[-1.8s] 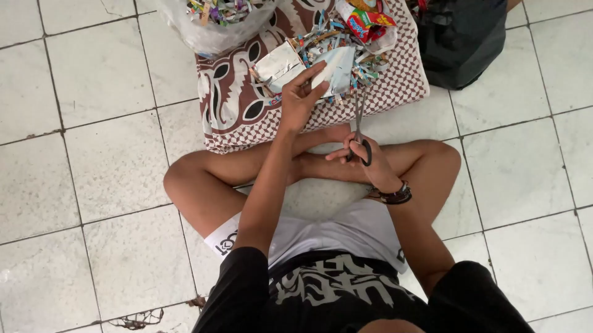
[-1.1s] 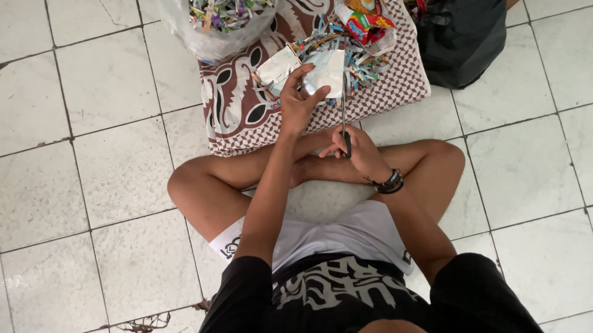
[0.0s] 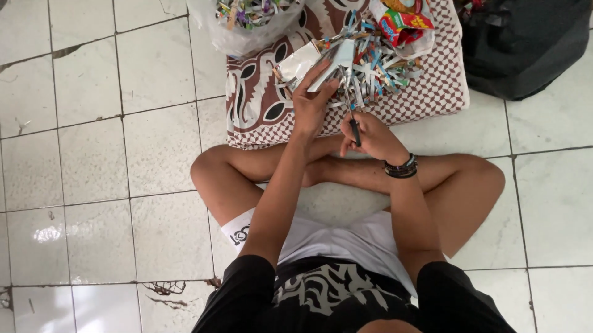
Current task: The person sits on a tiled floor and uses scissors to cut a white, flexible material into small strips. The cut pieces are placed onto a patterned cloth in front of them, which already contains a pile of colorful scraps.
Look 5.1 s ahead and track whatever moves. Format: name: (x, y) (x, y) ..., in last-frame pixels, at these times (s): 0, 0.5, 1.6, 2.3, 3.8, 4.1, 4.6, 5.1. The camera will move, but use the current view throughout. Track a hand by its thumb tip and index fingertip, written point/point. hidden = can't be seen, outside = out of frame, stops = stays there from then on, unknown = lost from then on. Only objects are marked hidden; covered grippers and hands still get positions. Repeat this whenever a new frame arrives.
black-handled scissors: (352, 115) (351, 115) (355, 112) (358, 110) (377, 104) (367, 113) (368, 111) (366, 122)
silvery-white foil wrapper piece: (335, 65) (334, 66) (336, 72) (339, 72) (340, 77) (342, 76) (329, 68) (331, 72)
left hand: (336, 83)/(328, 64) (329, 80)/(327, 68) (351, 85)/(334, 67) (354, 90)/(334, 65) (348, 91)/(340, 64) (344, 85)/(338, 61) (335, 82)/(326, 59) (338, 86)/(327, 60)
right hand: (339, 127)/(350, 138) (339, 125)/(345, 136) (343, 119)/(341, 134) (347, 117)/(343, 131) (370, 105)/(365, 127) (359, 117)/(357, 137) (361, 116)/(357, 135) (355, 136)/(364, 145)

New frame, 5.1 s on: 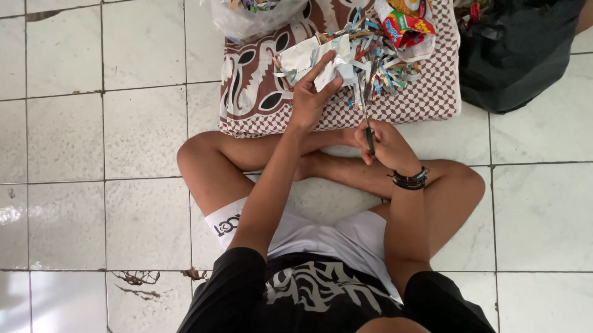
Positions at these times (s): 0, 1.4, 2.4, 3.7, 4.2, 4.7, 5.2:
silvery-white foil wrapper piece: (335, 65) (339, 71) (340, 70) (343, 70) (348, 72) stops
left hand: (340, 80)/(332, 52) (349, 87)/(341, 59) (353, 82)/(340, 53) (354, 85)/(342, 56) (356, 90)/(348, 59) (360, 93)/(354, 62) (360, 94)/(353, 62)
right hand: (353, 132)/(361, 142) (354, 126)/(364, 146) (355, 120)/(373, 137) (353, 123)/(365, 136) (357, 123)/(364, 137) (358, 124)/(364, 137) (356, 119)/(359, 135)

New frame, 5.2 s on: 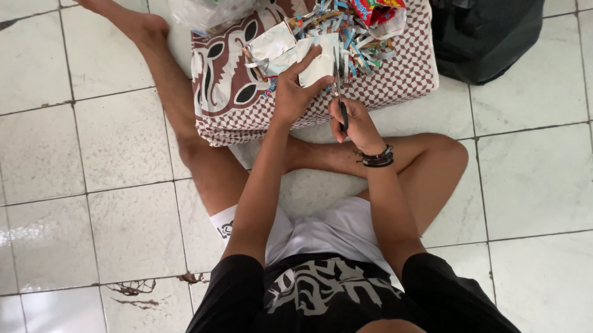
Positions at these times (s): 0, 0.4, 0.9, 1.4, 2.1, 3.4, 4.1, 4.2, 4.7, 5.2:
black-handled scissors: (339, 98) (338, 92) (342, 82) (343, 95) (337, 104) (339, 99) (336, 90) (338, 88) (336, 75) (341, 91)
silvery-white foil wrapper piece: (318, 60) (316, 58) (316, 60) (312, 57) (306, 55) (307, 56) (307, 53) (309, 53) (313, 57) (304, 50)
left hand: (331, 79)/(320, 47) (329, 78)/(318, 46) (329, 79)/(318, 46) (320, 72)/(310, 43) (314, 70)/(306, 42) (321, 73)/(306, 40) (320, 73)/(302, 39) (322, 75)/(304, 39) (325, 76)/(312, 40) (311, 64)/(302, 34)
right hand: (330, 105)/(335, 122) (330, 98)/(338, 113) (331, 87)/(346, 102) (335, 100)/(339, 121) (328, 117)/(335, 127) (332, 111)/(339, 122) (328, 99)/(339, 114) (329, 97)/(338, 110) (327, 80)/(341, 99) (333, 98)/(344, 116)

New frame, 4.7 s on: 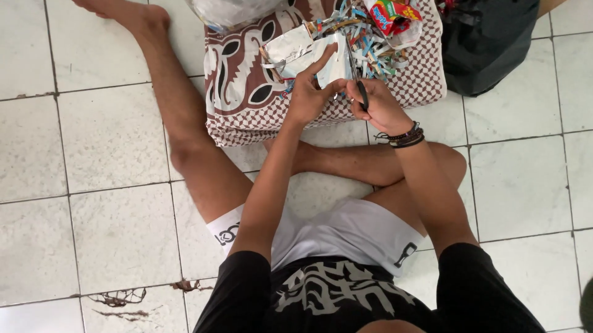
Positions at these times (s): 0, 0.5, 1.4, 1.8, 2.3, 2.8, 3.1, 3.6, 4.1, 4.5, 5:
black-handled scissors: (358, 80) (362, 96) (354, 101) (356, 100) (357, 98) (358, 94) (357, 87) (358, 84) (357, 86) (361, 83) (357, 96)
left hand: (344, 81)/(333, 45) (334, 68)/(326, 38) (335, 70)/(323, 40) (335, 71)/(323, 40) (340, 76)/(325, 41) (342, 79)/(329, 42) (343, 78)/(331, 43) (346, 81)/(338, 44) (348, 85)/(340, 48) (346, 82)/(339, 48) (334, 75)/(331, 48)
right hand: (350, 84)/(360, 103) (354, 101)/(362, 119) (346, 110)/(349, 122) (345, 109)/(366, 123) (351, 107)/(360, 120) (349, 100)/(358, 116) (348, 92)/(366, 107) (345, 91)/(340, 103) (349, 93)/(359, 112) (356, 88)/(356, 106) (356, 101)/(352, 119)

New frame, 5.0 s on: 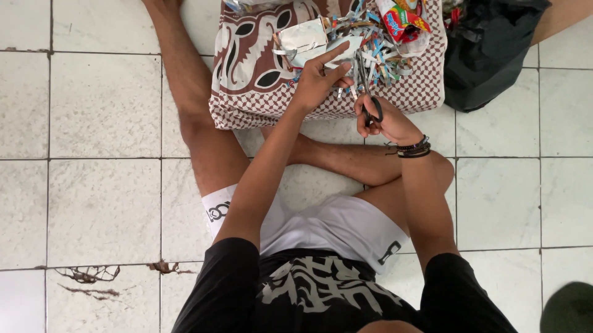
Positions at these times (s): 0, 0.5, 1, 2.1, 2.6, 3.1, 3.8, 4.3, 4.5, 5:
black-handled scissors: (366, 93) (365, 88) (364, 91) (367, 86) (370, 90) (371, 105) (368, 106) (365, 104) (365, 104) (366, 99)
silvery-white foil wrapper piece: (343, 56) (342, 56) (341, 59) (347, 65) (353, 64) (346, 58) (351, 52) (343, 52) stops
left hand: (348, 68)/(347, 44) (350, 67)/(345, 39) (350, 66)/(349, 44) (357, 76)/(352, 69) (349, 65)/(358, 60) (353, 73)/(350, 54) (348, 68)/(329, 28) (349, 68)/(347, 47) (349, 67)/(346, 47) (352, 71)/(346, 41)
right hand: (365, 96)/(358, 115) (361, 91)/(359, 111) (354, 96)/(361, 113) (361, 89)/(365, 108) (362, 92)/(366, 114) (367, 111)/(365, 129) (359, 113)/(370, 129) (355, 112)/(360, 126) (355, 111)/(363, 126) (359, 103)/(365, 121)

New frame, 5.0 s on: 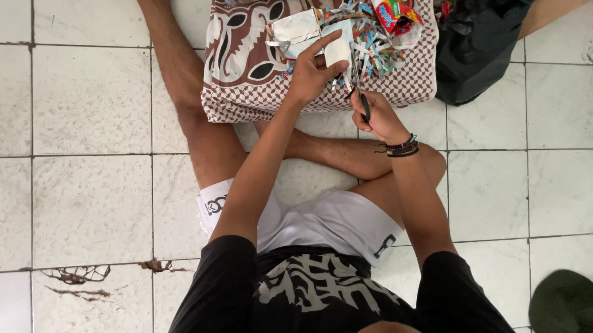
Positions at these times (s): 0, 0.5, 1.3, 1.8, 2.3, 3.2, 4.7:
black-handled scissors: (360, 91) (360, 83) (363, 74) (362, 75) (362, 98) stops
left hand: (346, 63)/(340, 32) (349, 66)/(343, 34) (350, 70)/(349, 40) (348, 65)/(346, 38) (341, 60)/(337, 30) stops
right hand: (354, 95)/(359, 113) (354, 86)/(363, 107) (356, 76)/(366, 98) (356, 77)/(361, 97) (352, 104)/(365, 124) stops

